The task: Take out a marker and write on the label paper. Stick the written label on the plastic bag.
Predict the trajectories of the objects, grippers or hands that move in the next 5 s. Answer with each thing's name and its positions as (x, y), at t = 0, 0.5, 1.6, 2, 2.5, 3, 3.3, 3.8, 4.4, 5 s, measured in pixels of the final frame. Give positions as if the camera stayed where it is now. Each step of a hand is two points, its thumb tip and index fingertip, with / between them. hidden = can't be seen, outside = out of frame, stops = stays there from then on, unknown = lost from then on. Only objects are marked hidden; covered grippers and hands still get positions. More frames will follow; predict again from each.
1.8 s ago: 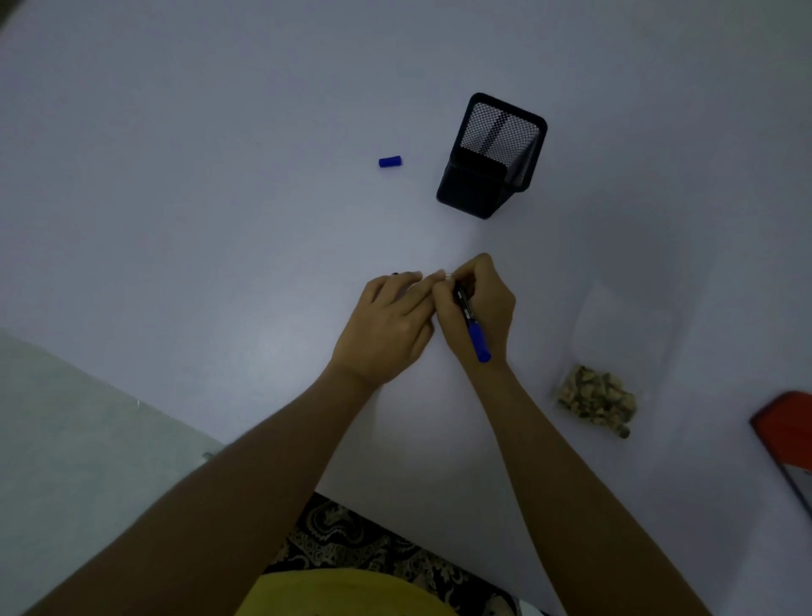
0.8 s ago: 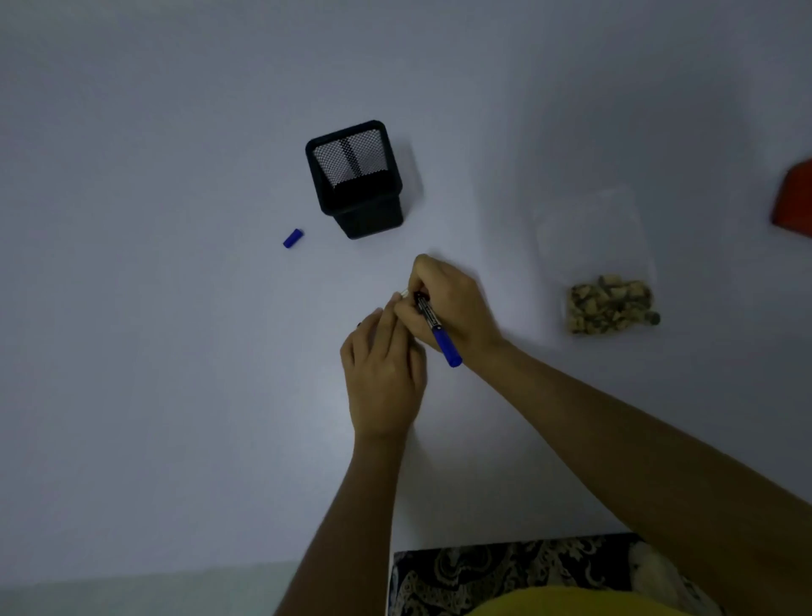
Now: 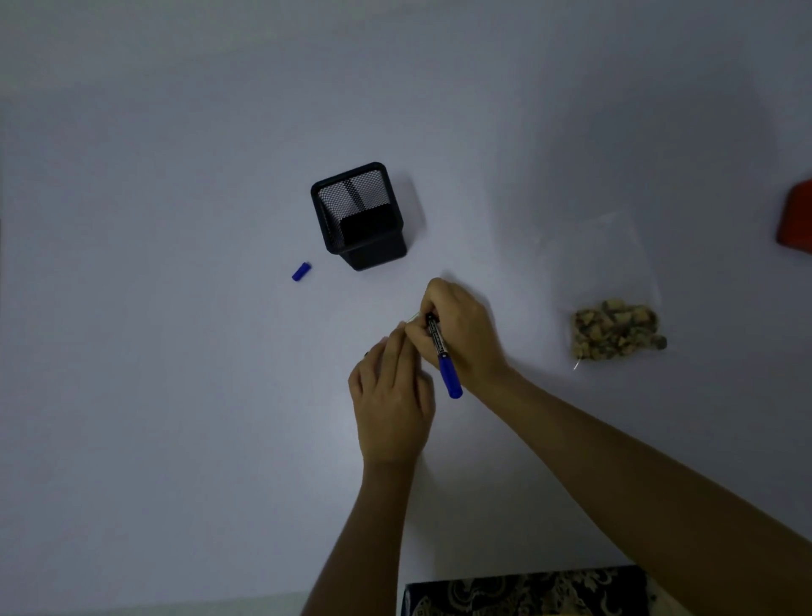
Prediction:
blue marker pen: (443, 357) (436, 344) (438, 341) (439, 341) (396, 201) outside hidden outside (331, 221) (346, 236)
small blue marker cap: (301, 271) (301, 271) (301, 271) (294, 265) (203, 245) hidden hidden outside (239, 196) (316, 228)
left hand: (421, 374)/(410, 344) (418, 373)/(404, 338) (391, 351)/(362, 326) (294, 272)/(293, 259) (188, 268)/(195, 235) unknown
right hand: (420, 311)/(430, 317) (414, 303)/(422, 298) (421, 300)/(420, 297) (419, 309)/(418, 301) (267, 208)/(235, 213) unknown

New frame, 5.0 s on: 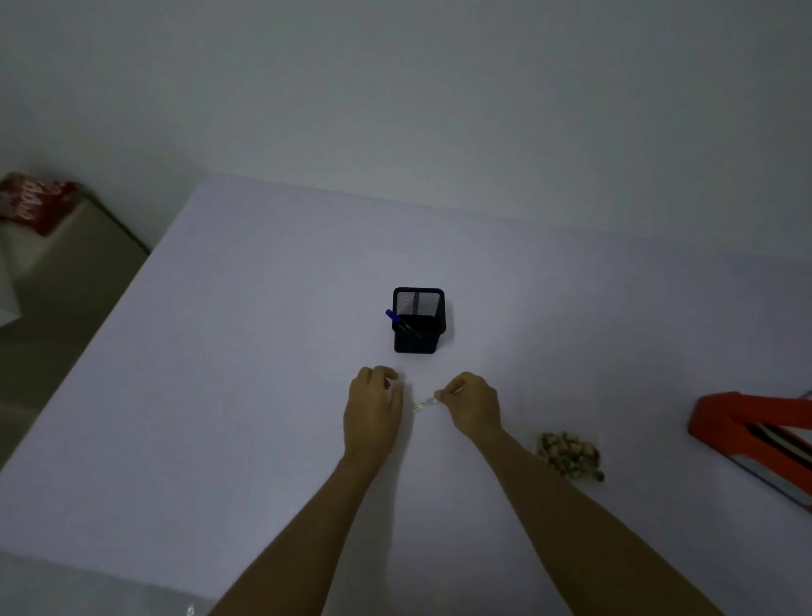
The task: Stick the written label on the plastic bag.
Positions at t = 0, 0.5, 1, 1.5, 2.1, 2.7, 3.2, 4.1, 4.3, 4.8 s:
small white label sticker: (426, 403) (433, 401) (432, 401) (449, 327) (600, 264) (809, 455) (718, 469) (418, 334) (480, 357) (610, 406)
white label backing strip: hidden hidden hidden hidden hidden hidden (664, 390) (435, 448) stops
left hand: (397, 382)/(395, 376) (420, 402)/(412, 400) (419, 397)/(420, 400) (436, 318)/(427, 304) (608, 281)/(584, 254) (775, 475)/(764, 458) (683, 470)/(680, 490) (414, 331)/(413, 339) (477, 340)/(475, 345) (606, 403)/(600, 402)
right hand: (434, 393)/(445, 398) (438, 393)/(450, 398) (435, 382)/(442, 390) (449, 323)/(449, 329) (609, 273)/(567, 265) outside/(773, 448) (752, 437)/(722, 438) (439, 458)/(451, 447) (506, 389)/(497, 387) (614, 398)/(601, 402)

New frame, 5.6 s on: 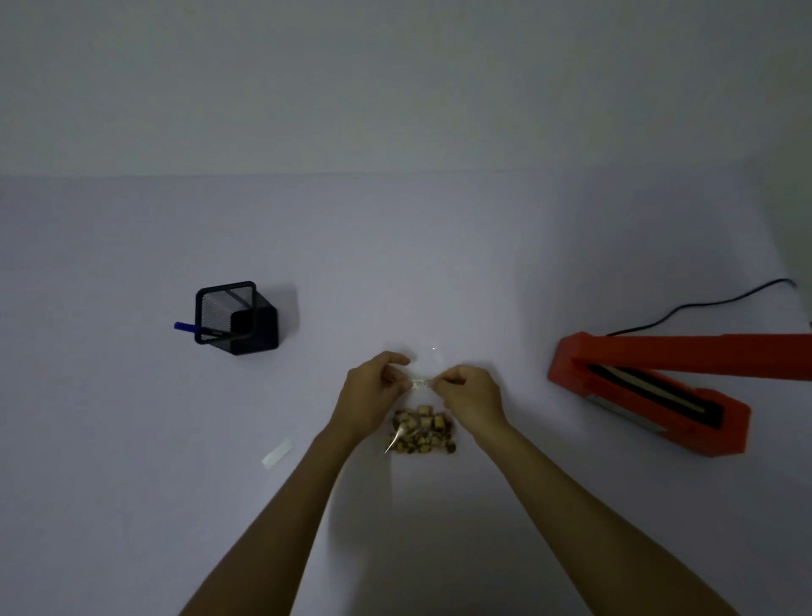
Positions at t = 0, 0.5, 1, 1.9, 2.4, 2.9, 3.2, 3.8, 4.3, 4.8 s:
small white label sticker: (421, 382) (422, 377) (422, 377) (423, 378) (423, 378) (420, 379) (426, 378) (424, 378) (419, 377) (387, 270)
clear plastic bag of brown pieces: (421, 409) (421, 409) (421, 409) (421, 409) (421, 409) (421, 409) (421, 409) (421, 409) (420, 406) (388, 297)
left hand: (407, 383)/(408, 365) (406, 375)/(408, 373) (405, 380)/(409, 372) (410, 374)/(396, 368) (412, 376)/(399, 363) (411, 376)/(399, 364) (414, 375)/(399, 365) (411, 361)/(398, 363) (381, 391)/(369, 392) (354, 294)/(342, 279)
right hand: (432, 382)/(433, 386) (434, 377)/(438, 384) (436, 377)/(442, 389) (442, 379)/(453, 374) (442, 380)/(453, 373) (428, 379)/(452, 372) (441, 380)/(454, 372) (437, 375)/(449, 372) (454, 406)/(459, 399) (417, 298)/(417, 289)

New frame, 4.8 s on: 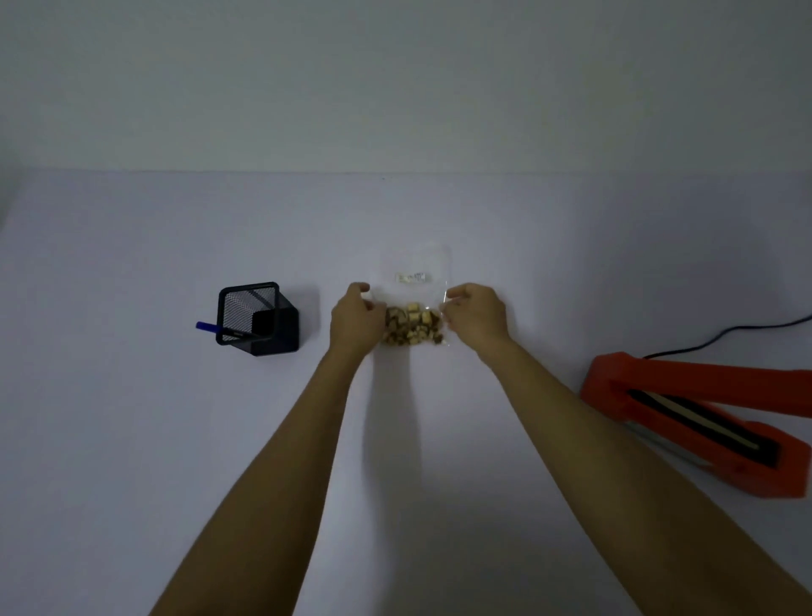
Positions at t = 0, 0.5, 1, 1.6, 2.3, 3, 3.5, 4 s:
small white label sticker: (414, 277) (407, 257) stops
clear plastic bag of brown pieces: (414, 305) (406, 286) stops
red heat sealer: (704, 419) (704, 419) (704, 419) (720, 436) (701, 385) (673, 349) (603, 263) (609, 252)
left hand: (379, 301)/(367, 284) (397, 292)/(377, 268) (562, 351)/(547, 305) (671, 445)/(678, 380) (644, 423)/(670, 355) (612, 393)/(646, 332) (555, 302)/(574, 237) (561, 299)/(569, 233)
right hand: (444, 308)/(444, 298) (433, 328)/(442, 274) (644, 409)/(642, 351) (799, 567)/outside (779, 472)/outside (760, 418)/(794, 358) (678, 308)/(704, 249) (674, 312)/(713, 255)

